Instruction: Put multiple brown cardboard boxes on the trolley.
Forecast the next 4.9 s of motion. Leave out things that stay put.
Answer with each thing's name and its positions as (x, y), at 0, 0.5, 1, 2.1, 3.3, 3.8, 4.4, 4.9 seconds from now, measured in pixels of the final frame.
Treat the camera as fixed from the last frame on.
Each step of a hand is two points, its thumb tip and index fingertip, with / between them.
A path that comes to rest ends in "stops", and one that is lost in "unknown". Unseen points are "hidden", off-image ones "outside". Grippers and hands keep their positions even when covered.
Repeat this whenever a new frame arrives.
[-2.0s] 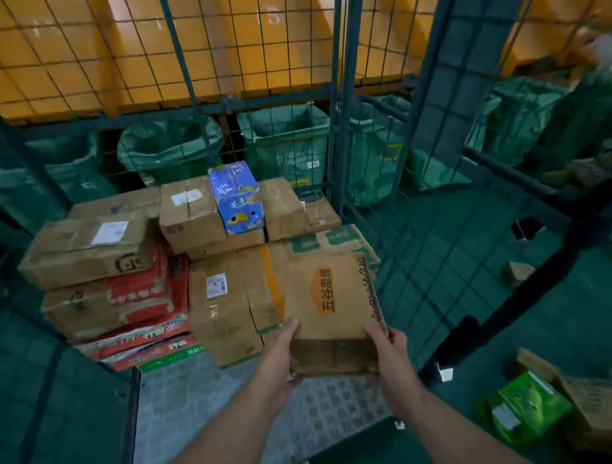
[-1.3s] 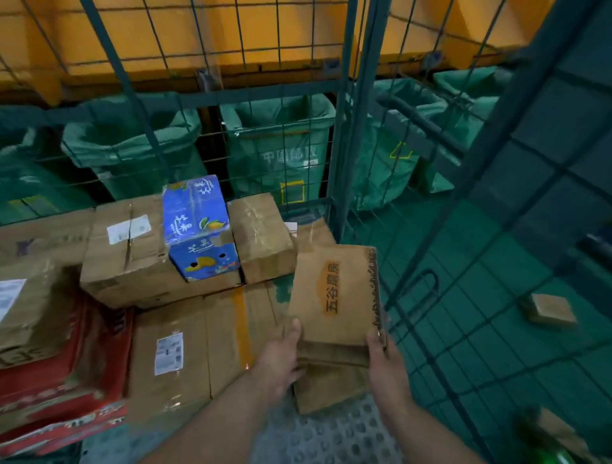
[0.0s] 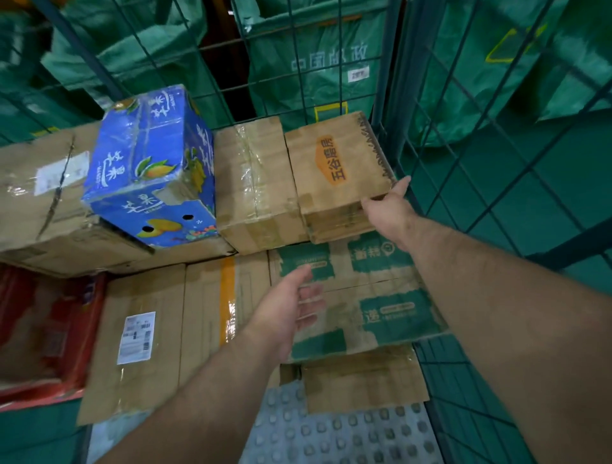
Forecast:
left hand: (309, 267)/(319, 275) (307, 429)/(317, 440) outside unknown
right hand: (365, 199)/(409, 177) (340, 447)/(332, 452) outside unknown

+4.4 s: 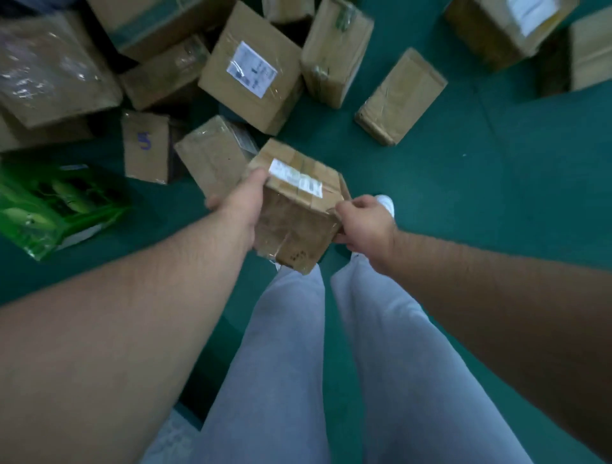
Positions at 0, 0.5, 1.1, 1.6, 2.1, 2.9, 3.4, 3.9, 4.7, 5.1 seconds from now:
brown box with clear tape and white label: (296, 206) (134, 348) outside outside outside outside outside outside outside hidden
left hand: (266, 165)/(240, 188) outside outside outside outside outside outside outside outside outside

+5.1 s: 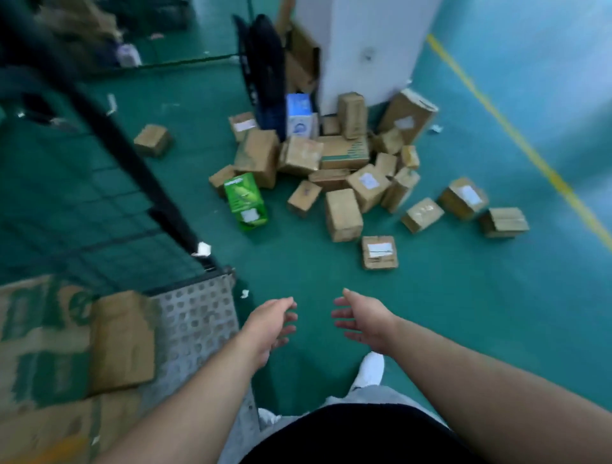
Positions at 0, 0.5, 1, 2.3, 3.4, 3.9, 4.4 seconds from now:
brown box with yellow tape and white label: (464, 198) (464, 198) (464, 198) (464, 198) (464, 198) (486, 193) (525, 114)
left hand: (290, 300)/(298, 307) (436, 239)/(437, 249) (456, 191)/(454, 199) (553, 134)/(551, 142) (482, 208)/(482, 207) (494, 184)/(487, 184) (551, 86)/(539, 95)
right hand: (345, 293)/(332, 305) (496, 250)/(482, 256) (518, 216)/(508, 220) (603, 160)/(594, 166) (499, 199)/(493, 198) (505, 175)/(504, 178) (573, 87)/(568, 99)

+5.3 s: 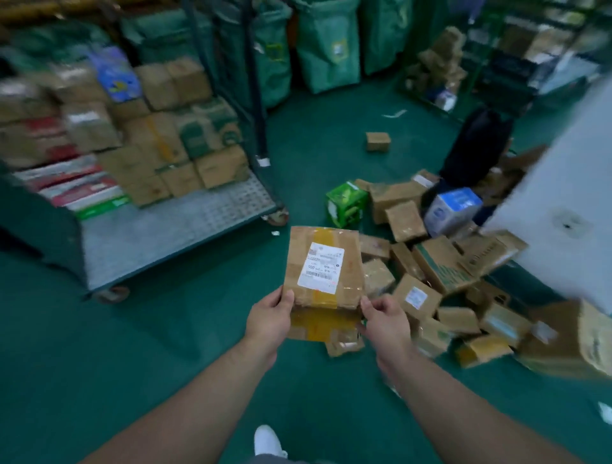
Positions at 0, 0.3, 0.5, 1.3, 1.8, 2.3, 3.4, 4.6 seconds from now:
brown box with yellow tape and white label: (323, 281) (198, 258) (171, 226) (135, 144) (109, 108) (114, 88) (113, 88) (105, 82)
left hand: (290, 290)/(290, 285) (165, 267)/(172, 267) (141, 242)/(151, 242) (117, 162)/(124, 165) (96, 127)/(105, 131) (111, 109)/(112, 114) (115, 117)/(121, 124) (117, 111)/(124, 115)
right hand: (365, 299)/(364, 311) (237, 259)/(241, 270) (211, 228)/(218, 240) (170, 154)/(174, 159) (142, 118)/(144, 123) (144, 106)/(146, 110) (144, 98)/(144, 103) (139, 111)/(137, 118)

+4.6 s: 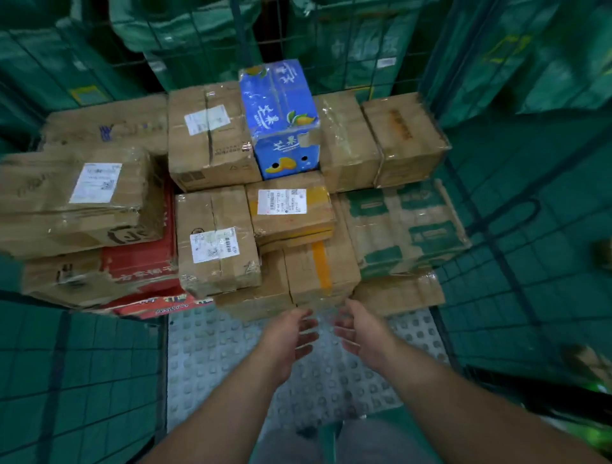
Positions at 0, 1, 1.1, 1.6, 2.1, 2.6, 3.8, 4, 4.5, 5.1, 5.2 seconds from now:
left hand: (307, 310)/(316, 315) outside outside outside outside outside outside outside outside outside outside
right hand: (345, 301)/(334, 312) outside outside outside outside outside outside outside outside outside outside

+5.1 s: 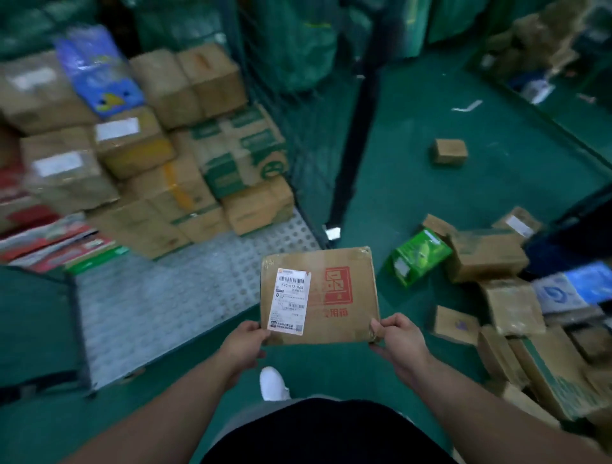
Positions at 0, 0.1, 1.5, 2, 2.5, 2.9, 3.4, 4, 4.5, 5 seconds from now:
brown box with red logo and white label: (319, 296) (278, 285) (182, 105) (177, 98) (177, 103) (177, 103) hidden hidden hidden hidden
left hand: (271, 330)/(269, 329) (232, 322)/(232, 320) (165, 130)/(164, 133) (164, 130)/(160, 135) (199, 137)/(201, 149) (275, 165)/(278, 171) (380, 298)/(375, 303) outside outside outside
right hand: (372, 324)/(381, 330) (331, 309)/(337, 313) (225, 111)/(224, 110) (223, 106)/(220, 105) (233, 139)/(229, 138) (288, 179)/(286, 182) (389, 331)/(384, 323) outside outside outside

